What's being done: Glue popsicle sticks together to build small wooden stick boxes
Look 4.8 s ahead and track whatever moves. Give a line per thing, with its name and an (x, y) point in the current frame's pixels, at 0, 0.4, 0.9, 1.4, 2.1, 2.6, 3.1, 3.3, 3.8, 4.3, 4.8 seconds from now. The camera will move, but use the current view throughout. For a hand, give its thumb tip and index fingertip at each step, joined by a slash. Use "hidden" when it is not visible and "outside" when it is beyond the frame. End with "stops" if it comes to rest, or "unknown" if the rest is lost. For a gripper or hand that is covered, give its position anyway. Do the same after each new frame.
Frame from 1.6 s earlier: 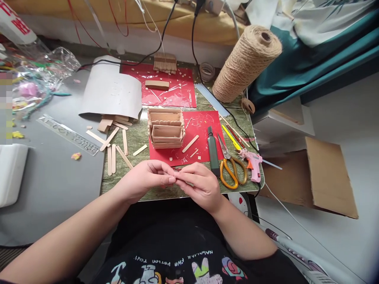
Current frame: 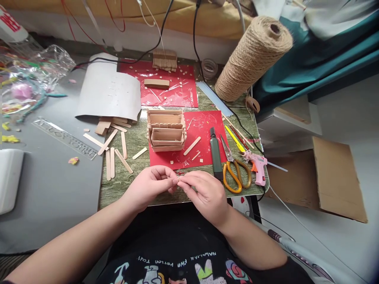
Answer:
left hand: (181, 181)/(176, 183) (183, 183)/(178, 184) (183, 184)/(176, 186) (169, 178)/(169, 177) (172, 186)/(178, 180) (171, 184)/(179, 181) (175, 180)/(178, 176) (176, 179)/(178, 176) stops

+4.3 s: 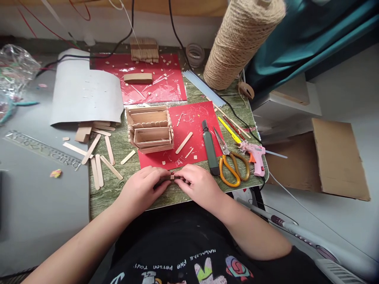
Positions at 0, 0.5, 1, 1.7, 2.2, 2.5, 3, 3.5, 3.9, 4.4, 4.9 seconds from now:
left hand: (168, 181)/(169, 177) (169, 179)/(168, 178) (169, 179)/(170, 178) (172, 185)/(175, 182) (171, 182)/(171, 179) (171, 180)/(173, 179) (171, 182)/(174, 179) (171, 179)/(173, 179) (174, 182)/(174, 177) (175, 182)/(171, 178) (172, 182)/(169, 180)
right hand: (177, 179)/(173, 179) (175, 180)/(174, 181) (176, 178)/(175, 179) (185, 178)/(177, 176) (181, 180)/(174, 176) (178, 179)/(175, 180) (179, 179)/(174, 179) (178, 180)/(180, 183) (178, 178)/(173, 179) (176, 180)/(174, 182) (176, 181)/(175, 183)

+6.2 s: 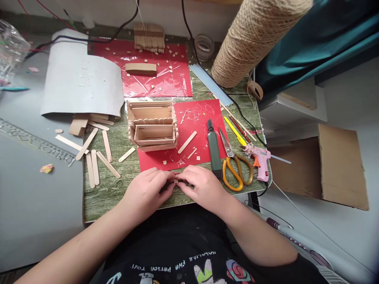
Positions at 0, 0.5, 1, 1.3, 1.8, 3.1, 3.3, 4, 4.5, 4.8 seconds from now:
small square wooden piece: (176, 181) (176, 182) (176, 182) (176, 181) (179, 194) (176, 190) (175, 190) (185, 173) (186, 174) (189, 179)
left hand: (172, 183)/(173, 181) (172, 183)/(173, 181) (171, 183)/(174, 180) (172, 185)/(178, 181) (178, 199)/(181, 196) (173, 192)/(173, 197) (172, 192)/(171, 197) (180, 179)/(183, 172) (184, 180)/(185, 177) (186, 185)/(188, 182)
right hand: (179, 182)/(175, 182) (177, 182)/(177, 184) (178, 183)/(176, 182) (179, 182)/(177, 184) (186, 201)/(180, 198) unknown

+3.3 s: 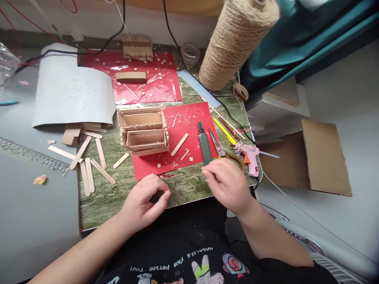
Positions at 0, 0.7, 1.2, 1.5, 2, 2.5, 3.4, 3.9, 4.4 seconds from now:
pink hot glue gun: (249, 153) (249, 153) (250, 152) (250, 154) (278, 157) (229, 184) (210, 196) stops
small square wooden piece: (170, 191) (179, 175) (180, 175) (183, 180) stops
left hand: (166, 193)/(166, 198) (175, 180)/(177, 174) (178, 182)/(180, 178) (181, 185)/(182, 182) (179, 186)/(182, 180) (171, 182)/(173, 180) (173, 183)/(174, 182) (181, 184)/(182, 177) (181, 182)/(179, 181)
right hand: (210, 176)/(202, 173) (228, 165)/(225, 163) (244, 166)/(257, 164) (249, 166)/(255, 161) (262, 170)/(269, 160) (223, 193)/(219, 181) (208, 200)/(211, 203) (209, 198)/(213, 202) (209, 197)/(214, 201)

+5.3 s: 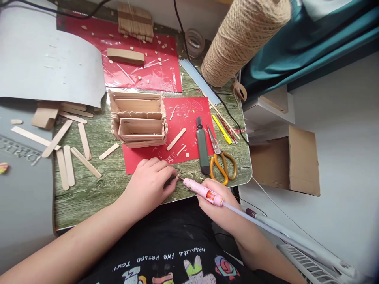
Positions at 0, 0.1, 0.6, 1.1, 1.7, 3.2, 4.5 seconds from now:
pink hot glue gun: (205, 193) (205, 193) (205, 193) (204, 193) (216, 193) (252, 153) (251, 153)
small square wooden piece: (187, 155) (187, 155) (187, 155) (187, 155) (187, 155) (187, 155) (184, 174)
right hand: (202, 197)/(207, 200) (203, 197)/(208, 200) (205, 197)/(211, 199) (205, 199)/(210, 201) (208, 195)/(212, 198) (252, 167)/(267, 165) (186, 173)/(185, 175)

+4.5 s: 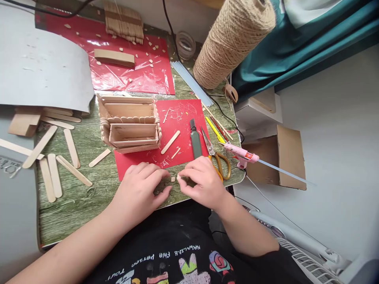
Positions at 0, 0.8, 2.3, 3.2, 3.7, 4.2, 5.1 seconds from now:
small square wooden piece: (173, 179) (172, 181) (172, 188) (172, 194) (171, 195) (171, 194) (171, 191)
small square wooden piece: (179, 177) (173, 180) (172, 188) (173, 194) (171, 194) (172, 193) (172, 191)
left hand: (168, 185)/(166, 179) (168, 181)/(169, 178) (172, 191)/(171, 188) (168, 197)/(172, 192) (169, 194)/(174, 191) (168, 195)/(173, 191) (167, 191)/(171, 190)
right hand: (182, 177)/(180, 178) (175, 181)/(173, 183) (175, 188)/(171, 186) (171, 199)/(169, 197) (171, 200)/(170, 193) (169, 201)/(168, 189) (171, 195)/(170, 189)

